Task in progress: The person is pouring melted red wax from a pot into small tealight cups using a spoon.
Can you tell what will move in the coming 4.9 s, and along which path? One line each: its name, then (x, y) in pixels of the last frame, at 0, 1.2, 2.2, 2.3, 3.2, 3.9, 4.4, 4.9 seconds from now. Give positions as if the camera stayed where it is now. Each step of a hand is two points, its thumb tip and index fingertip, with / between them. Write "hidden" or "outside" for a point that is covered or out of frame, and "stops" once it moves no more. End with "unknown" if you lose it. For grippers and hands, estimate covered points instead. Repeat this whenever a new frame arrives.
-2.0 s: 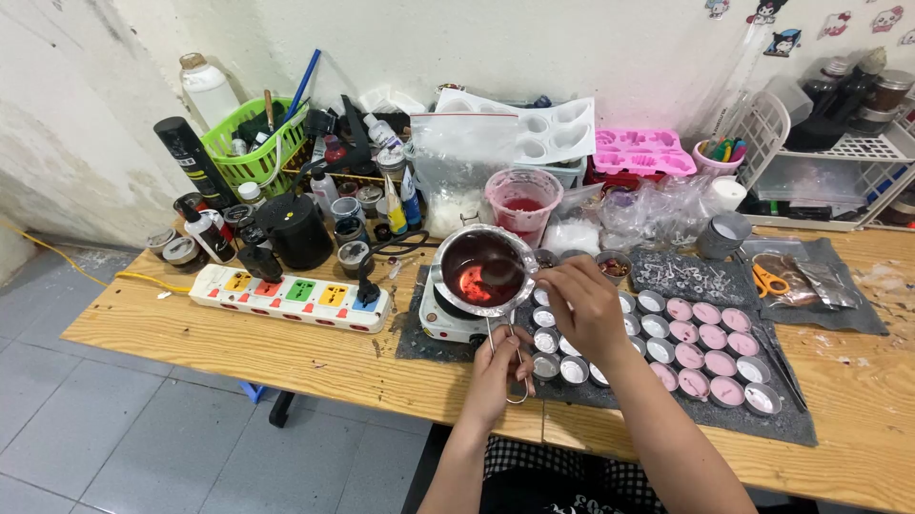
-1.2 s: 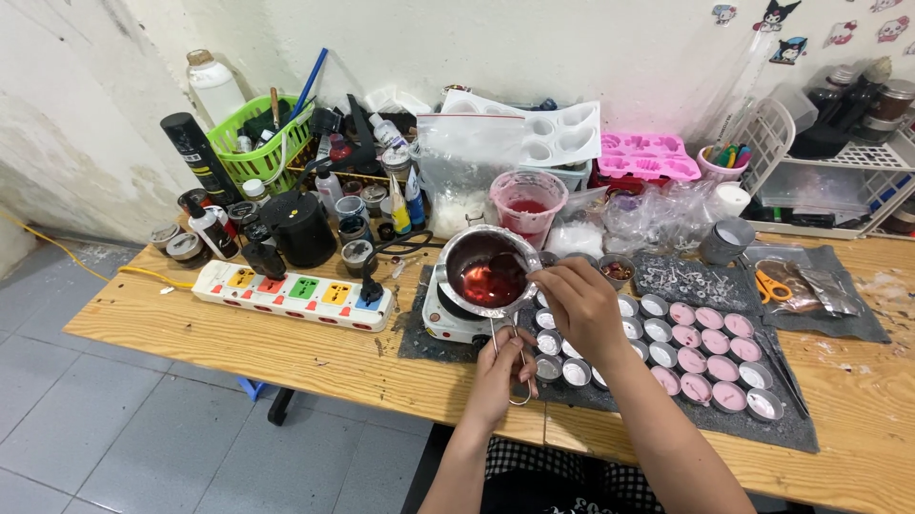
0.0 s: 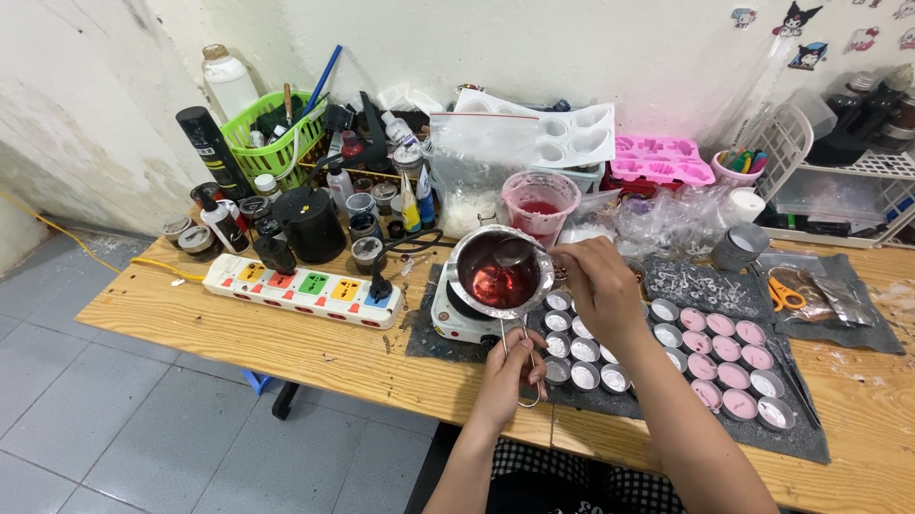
metal spoon: (526, 254) (518, 292) (519, 305) (519, 305) (526, 283) (525, 297) (556, 294) (768, 275)
left hand: (527, 338)/(544, 349) (522, 342)/(540, 353) (519, 340)/(536, 350) (519, 340)/(536, 350) (520, 337)/(539, 349) (519, 336)/(539, 347) (512, 337)/(532, 348) (508, 334)/(527, 345)
right hand: (564, 258)/(555, 249) (573, 271)/(556, 272) (562, 324)/(556, 318) (562, 323)/(557, 318) (594, 268)/(578, 269) (570, 312)/(563, 312) (642, 294)/(621, 290) (785, 300)/(778, 292)

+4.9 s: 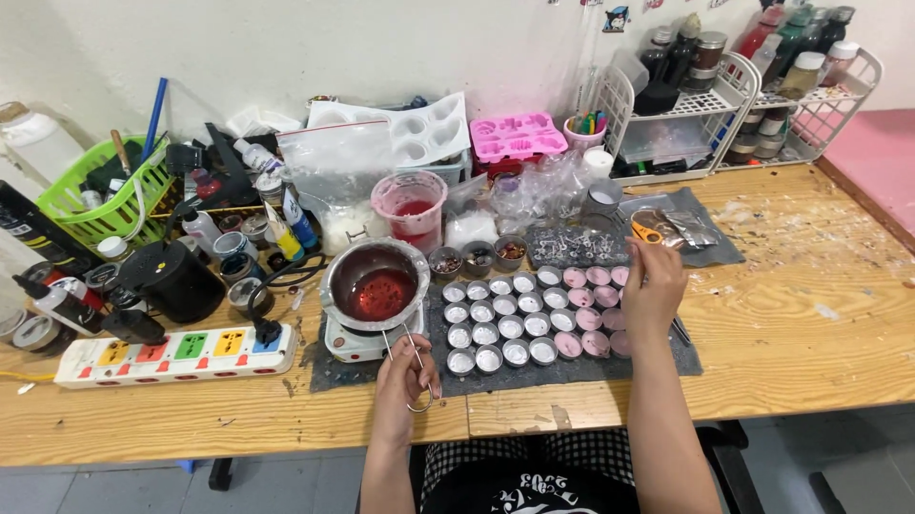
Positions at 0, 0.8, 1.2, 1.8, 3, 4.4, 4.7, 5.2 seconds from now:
metal spoon: (618, 227) (389, 285) (404, 304) (388, 317) (390, 326) (612, 219) (452, 266) (423, 284)
left hand: (407, 345)/(429, 350) (421, 351)/(441, 357) (425, 350)/(444, 357) (423, 349)/(442, 357) (422, 348)/(442, 354) (393, 349)/(416, 354) (397, 346)/(422, 348) (389, 341)/(414, 341)
right hand: (635, 246)/(629, 240) (435, 293)/(423, 284) (440, 279)/(430, 282) (446, 302)/(437, 299) (444, 338)/(440, 332) (640, 228)/(637, 226) (514, 263)/(500, 255) (454, 286)/(450, 264)

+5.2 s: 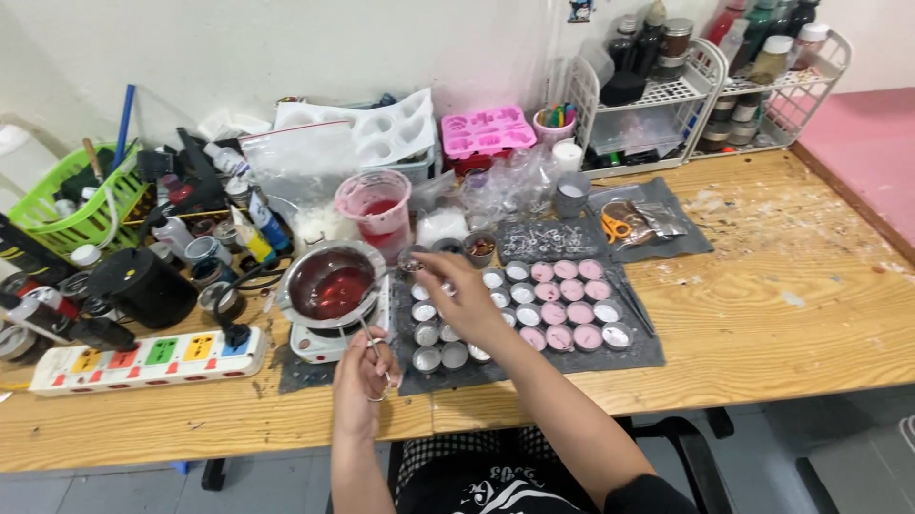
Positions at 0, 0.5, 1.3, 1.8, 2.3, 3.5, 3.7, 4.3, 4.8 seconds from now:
dark metal tweezers: (633, 303) (633, 294) (665, 274) (576, 310) (487, 243) (602, 302) (607, 301) (402, 250) (367, 247)
pink tealight candle: (532, 338) (532, 338) (532, 338) (544, 344) (429, 280) (336, 306) stops
pink tealight candle: (559, 337) (559, 337) (559, 337) (559, 337) (559, 337) (559, 337) (571, 339) (384, 284) (362, 293)
left hand: (358, 336)/(384, 336) (362, 336)/(385, 332) (369, 341)/(394, 337) (367, 342)/(393, 338) (376, 340)/(402, 341) (373, 341)/(400, 338) (372, 341)/(398, 336) (383, 342)/(408, 340) (383, 341)/(409, 342)
right hand: (418, 278)/(413, 257) (630, 309)/(646, 301) (654, 276)/(661, 282) (568, 311)/(568, 299) (482, 239)/(484, 229) (596, 302)/(599, 293) (599, 303)/(600, 298) (411, 249)/(407, 234) (372, 249)/(373, 240)

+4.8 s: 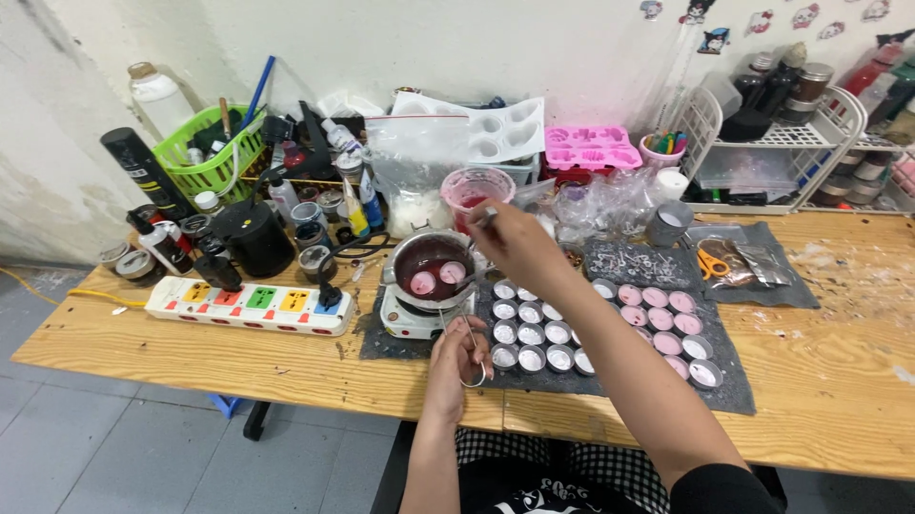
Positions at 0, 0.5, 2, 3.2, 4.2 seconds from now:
dark metal tweezers: (478, 228) (755, 291) (723, 348) (743, 324) (743, 361)
left hand: (461, 322)/(483, 328) (455, 320)/(477, 323) (459, 322)/(481, 325) (482, 382)/(481, 343) (697, 401)/(694, 376)
right hand: (473, 233)/(475, 225) (730, 281)/(737, 279) (718, 364)/(727, 364) (725, 309)/(735, 320) (725, 361)/(731, 354)

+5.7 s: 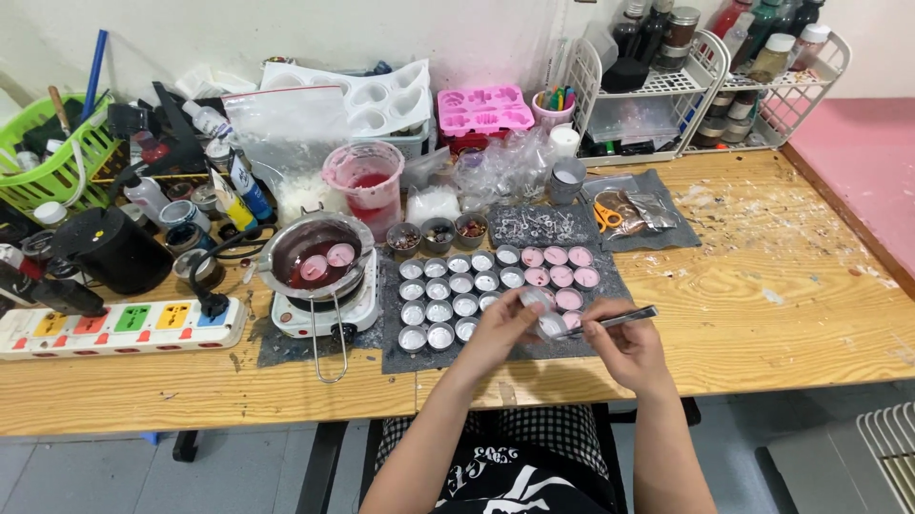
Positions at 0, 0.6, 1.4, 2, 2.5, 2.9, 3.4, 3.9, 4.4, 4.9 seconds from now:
dark metal tweezers: (615, 320) (617, 295) (605, 289) stops
pink tealight candle: (572, 321) (572, 321) (565, 324) (560, 326) (590, 313) (594, 297) (593, 295) (594, 295) (574, 319) (576, 324)
empty metal tealight cup: (552, 326) (522, 291) (538, 319) (525, 326) hidden hidden hidden hidden hidden hidden
empty metal tealight cup: (536, 298) (493, 282) (474, 277) (519, 300) (556, 329) (555, 326) (552, 325) stops
left hand: (540, 303)/(546, 295) (511, 292)/(498, 267) (489, 280)/(480, 263) (537, 319)/(521, 285) (561, 349)/(556, 314) (555, 343)/(551, 322) (545, 344)/(539, 332) (548, 345)/(540, 333) (543, 342)/(539, 322) (542, 335)/(539, 323)
right hand: (589, 327)/(588, 319) (585, 309)/(614, 286) (536, 339)/(534, 302) (556, 343)/(565, 305) (586, 327)/(598, 294) (590, 315)/(602, 282) (591, 309)/(606, 288) (586, 310)/(599, 284) (567, 333)/(579, 295) (576, 299)/(578, 285)

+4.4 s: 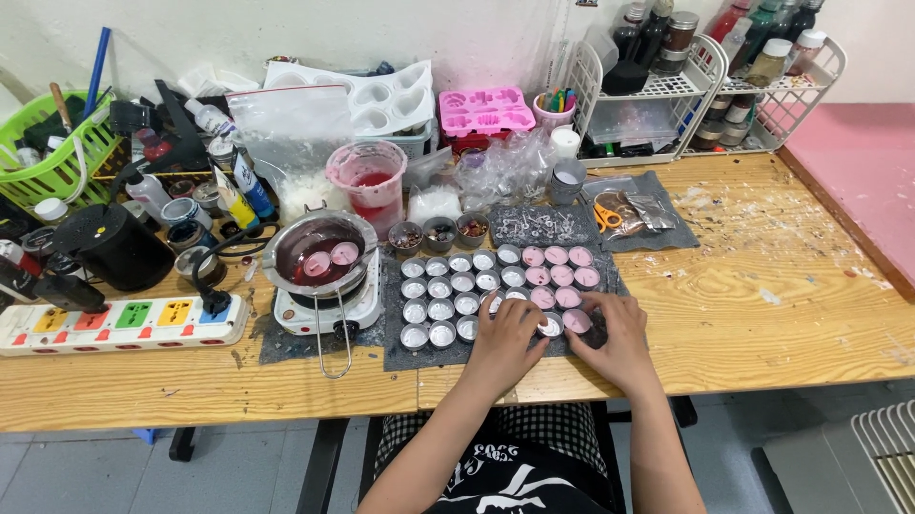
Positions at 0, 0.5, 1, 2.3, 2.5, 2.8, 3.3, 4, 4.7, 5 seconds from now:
dark metal tweezers: (612, 280) (612, 280) (612, 280) (612, 280) (612, 280) (612, 280) (616, 298) (616, 282) (609, 279) (616, 298)
left hand: (545, 344)/(541, 324) (543, 336)/(541, 324) (504, 316)/(496, 301) (483, 347)/(477, 342) (483, 352)/(479, 346) (485, 350)/(480, 345) (468, 338)/(465, 325) (345, 316)/(377, 309) (339, 325)/(371, 315) (340, 326)/(369, 315)
right hand: (569, 335)/(581, 297) (578, 301)/(580, 287) (531, 342)/(530, 323) (511, 356)/(510, 347) (508, 351)/(507, 341) (522, 320)/(523, 310) (609, 308)/(628, 290) (629, 285)/(637, 275) (619, 285)/(624, 286) (617, 295)/(620, 295)

